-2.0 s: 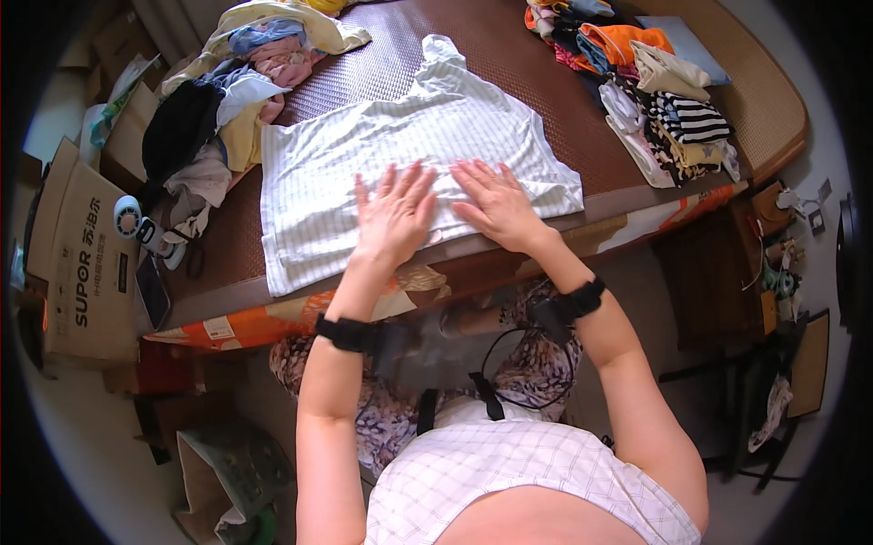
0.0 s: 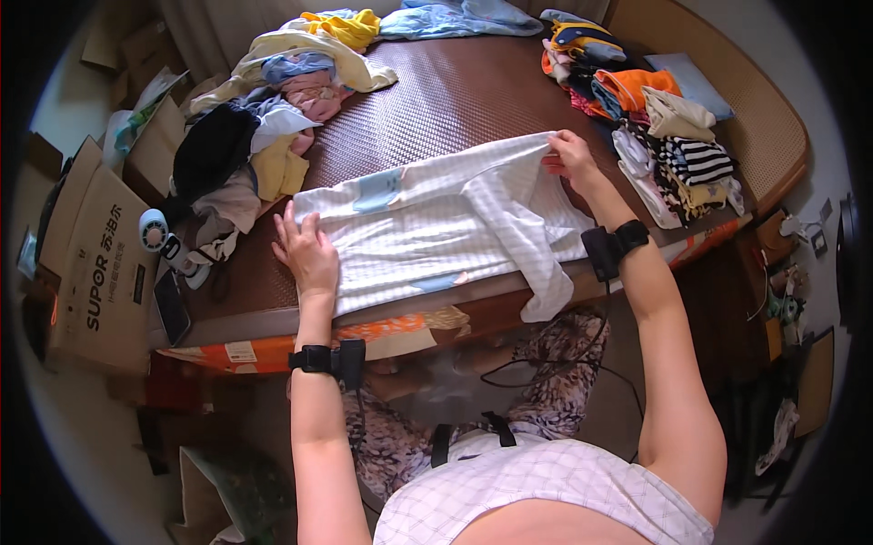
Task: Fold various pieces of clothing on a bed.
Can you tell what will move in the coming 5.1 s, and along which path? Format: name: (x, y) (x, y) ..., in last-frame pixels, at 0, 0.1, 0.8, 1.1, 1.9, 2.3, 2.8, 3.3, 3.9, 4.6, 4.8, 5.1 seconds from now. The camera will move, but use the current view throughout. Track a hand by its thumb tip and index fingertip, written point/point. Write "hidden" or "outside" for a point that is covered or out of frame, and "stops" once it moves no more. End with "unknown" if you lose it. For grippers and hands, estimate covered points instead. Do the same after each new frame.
white striped long-sleeve shirt: (443, 225) (446, 228) (436, 234) (439, 235) (436, 232) (444, 234) (448, 235) (469, 235) (442, 230) (437, 229) (439, 226) (444, 224)
left hand: (319, 233)/(314, 214) (320, 233)/(316, 216) (305, 225)/(295, 221) (313, 219)/(292, 209) (320, 224)/(303, 204) (421, 257)/(419, 255) (531, 329)/(523, 312) (498, 364)/(497, 339) (315, 220)/(301, 200) (306, 199)/(309, 207) (291, 177)/(302, 185) (307, 170)/(309, 196)
right hand: (545, 138)/(543, 144) (545, 144)/(543, 151) (529, 163)/(532, 167) (531, 160)/(534, 168) (537, 169)/(543, 156) (532, 179)/(522, 170) (538, 183)/(524, 171) (539, 184)/(522, 170) (526, 186)/(522, 176) (530, 186)/(527, 175) (532, 185)/(528, 175) (533, 179)/(528, 173)

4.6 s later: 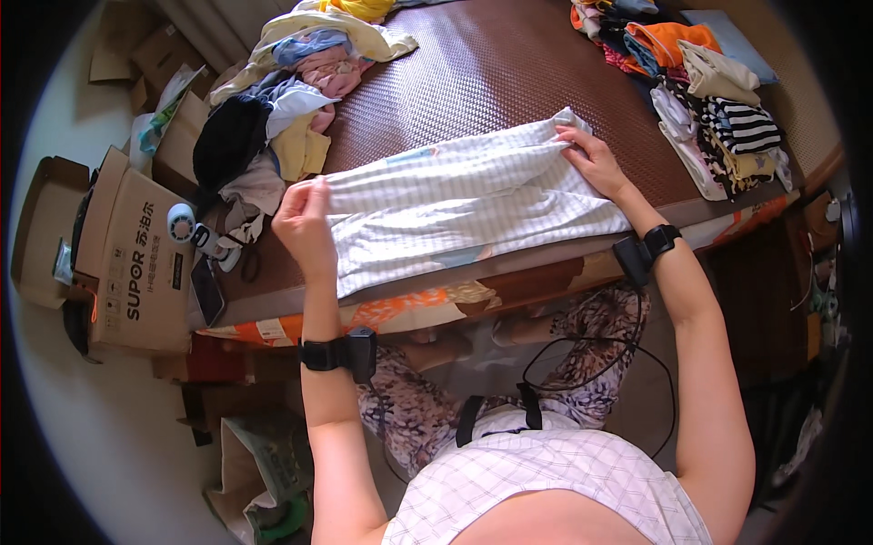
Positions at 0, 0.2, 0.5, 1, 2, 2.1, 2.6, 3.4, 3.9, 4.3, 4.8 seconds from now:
white striped long-sleeve shirt: (461, 202) (462, 199) (467, 197) (471, 196) (471, 200) (465, 200) (472, 197) (499, 185) (491, 196) (498, 183) (502, 188)
left hand: (321, 181)/(325, 189) (300, 163)/(314, 170) (313, 156)/(319, 181) (337, 175)/(335, 168) (376, 197)/(358, 177) (360, 201)/(341, 183) (349, 216)/(347, 200) (447, 198)/(430, 172) (466, 232)/(434, 210) (421, 226)/(403, 225) (423, 225)/(414, 220)
right hand: (564, 151)/(559, 140) (565, 150)/(561, 139) (566, 143)/(561, 137) (564, 141)/(558, 138) (489, 186)/(496, 154) (490, 185)/(497, 153) (485, 181)/(494, 150) (487, 181)/(496, 149) (550, 184)/(549, 187) (536, 191)/(546, 184) (548, 225)/(561, 207)

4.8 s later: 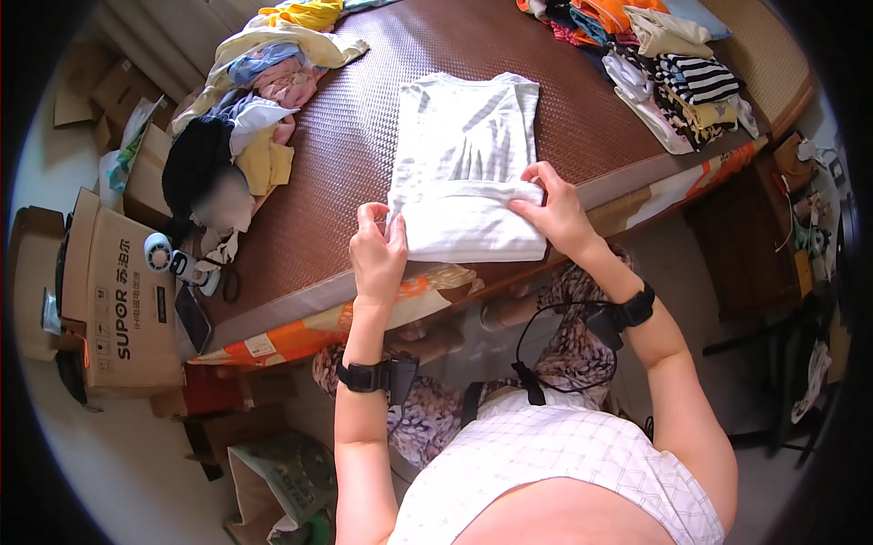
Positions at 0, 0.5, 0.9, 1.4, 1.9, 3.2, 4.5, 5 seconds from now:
white striped long-sleeve shirt: (467, 169) (471, 169) (470, 165) (462, 160) (463, 169) (535, 153) (673, 23) (668, 29)
left hand: (393, 217)/(385, 213) (410, 276)/(402, 223) (391, 224)/(392, 220) (415, 190)/(384, 176) (404, 199)/(398, 188) (415, 136)/(392, 118) (440, 176)/(429, 161) (329, 225)/(309, 215)
right hand: (517, 199)/(528, 180) (526, 259)/(516, 205) (541, 202)/(537, 199) (521, 169)/(530, 160) (540, 187)/(545, 184) (542, 149)/(522, 140) (606, 34)/(613, 28) (218, 139)/(227, 90)

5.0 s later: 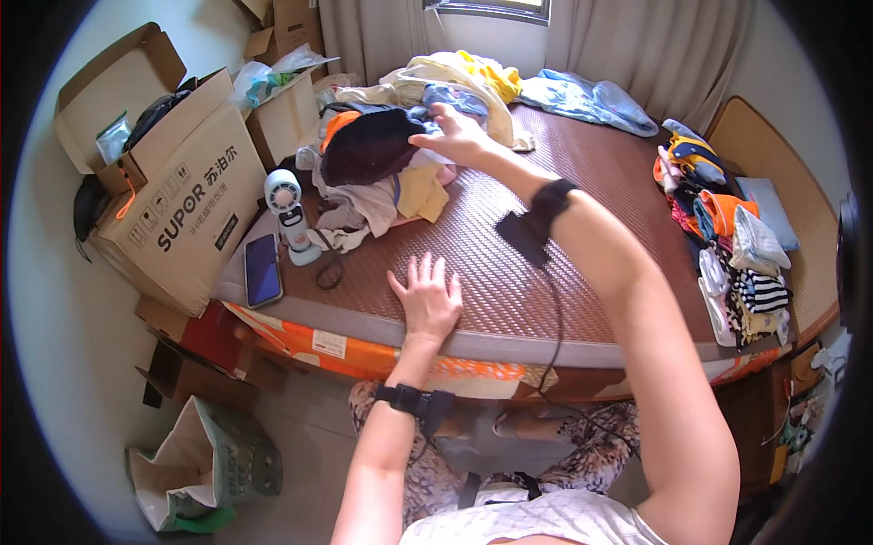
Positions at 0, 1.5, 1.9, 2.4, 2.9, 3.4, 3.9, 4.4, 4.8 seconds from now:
navy blue sweatpants: (371, 144) (537, 278) (555, 297) (550, 298) (584, 329) (579, 321) (576, 309) (540, 294) (542, 301)
left hand: (454, 279)/(439, 259) (549, 394)/(545, 380) (614, 404)/(616, 382) (624, 418)/(630, 398) (509, 248)/(502, 258) (588, 361)/(618, 312) (526, 223)/(532, 245) (579, 343)/(581, 320) (489, 276)/(527, 265)
right hand: (413, 142)/(436, 105) (645, 334)/(650, 326) (642, 378)/(656, 379) (584, 354)/(576, 327) (682, 323)/(668, 347) (588, 430)/(619, 420) (620, 372)/(646, 373) (598, 305)/(608, 268) (589, 324)/(589, 307)

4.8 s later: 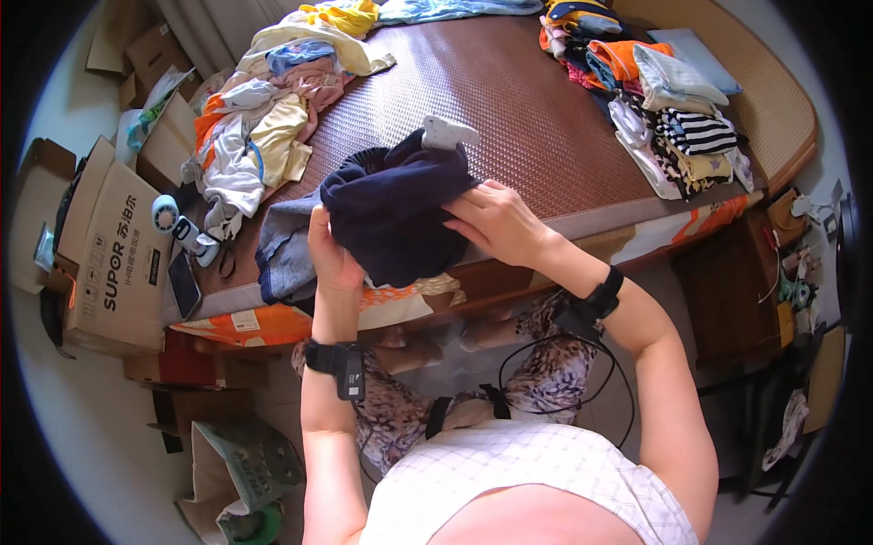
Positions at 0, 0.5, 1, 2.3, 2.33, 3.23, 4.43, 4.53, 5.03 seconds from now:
navy blue sweatpants: (389, 211) (401, 216) (420, 234) (423, 224) (425, 222) (375, 178) (442, 186) (447, 174) (413, 185)
left hand: (318, 209)/(350, 183) (335, 234)/(375, 190) (363, 231)/(369, 201) (340, 188)/(362, 199) (329, 183)/(351, 191) (413, 183)/(387, 192) (343, 188)/(325, 190) (344, 186)/(326, 189) (329, 235)/(323, 227)
right hand: (455, 217)/(447, 198) (454, 165)/(448, 157) (447, 161)/(452, 165) (429, 215)/(411, 194) (441, 206)/(423, 184) (471, 259)/(467, 250) (617, 143)/(602, 138) (645, 140)/(639, 136) (415, 235)/(415, 215)

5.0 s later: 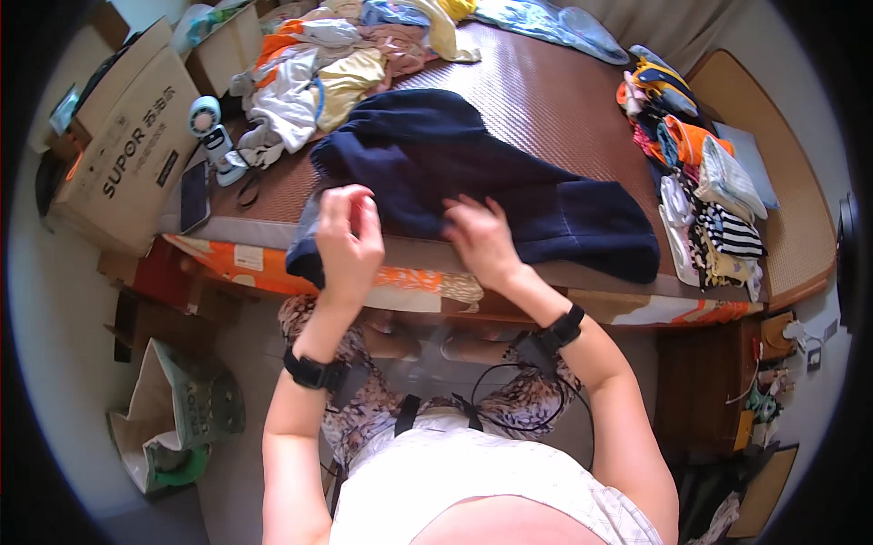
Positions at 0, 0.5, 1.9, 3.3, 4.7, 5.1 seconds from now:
navy blue sweatpants: (464, 184) (480, 187) (486, 233) (475, 228) (464, 243) (440, 240)
left hand: (368, 203)/(365, 193) (410, 177)/(375, 151) (450, 243)/(432, 167) (306, 143)/(284, 142) (457, 242)/(463, 216) (274, 238)/(286, 237)
right hand: (449, 232)/(455, 213) (577, 127)/(560, 134) (474, 231)/(455, 214) (609, 270)/(621, 238) (610, 337)/(595, 326) (632, 379)/(630, 365)

